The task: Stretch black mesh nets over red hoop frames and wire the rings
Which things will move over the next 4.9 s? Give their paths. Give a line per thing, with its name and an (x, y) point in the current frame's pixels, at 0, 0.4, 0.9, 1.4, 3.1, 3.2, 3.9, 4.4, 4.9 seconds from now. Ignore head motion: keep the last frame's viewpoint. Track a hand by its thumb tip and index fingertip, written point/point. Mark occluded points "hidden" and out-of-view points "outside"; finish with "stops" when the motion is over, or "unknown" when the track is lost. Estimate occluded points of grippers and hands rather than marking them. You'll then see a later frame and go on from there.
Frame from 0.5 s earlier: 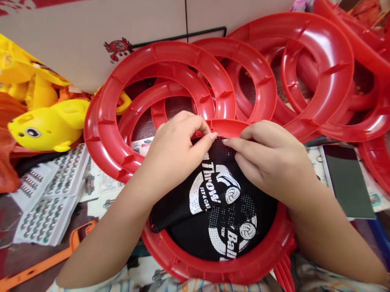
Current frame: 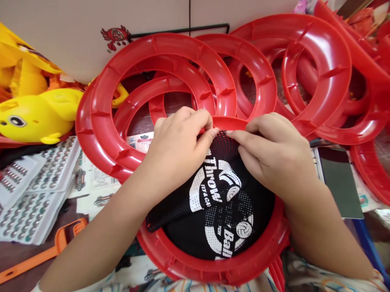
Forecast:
red plastic hoop frame: (213, 201) (214, 209) (222, 211) (222, 218) (227, 224) (230, 225) (226, 224) (223, 226) (221, 222)
black printed mesh net: (204, 180) (205, 180) (208, 183) (206, 190) (202, 208) (203, 210) (197, 206) (197, 204) (196, 199)
left hand: (212, 127)/(208, 132) (211, 126)/(205, 132) (212, 129)/(207, 136) (209, 136)/(206, 134) (204, 154)/(204, 155) (203, 153)/(203, 155) (206, 149)/(204, 152) (208, 150)/(205, 151) (205, 140)/(200, 145)
right hand: (237, 135)/(231, 137) (237, 134)/(228, 138) (236, 138)/(228, 141) (237, 141)/(224, 142) unknown

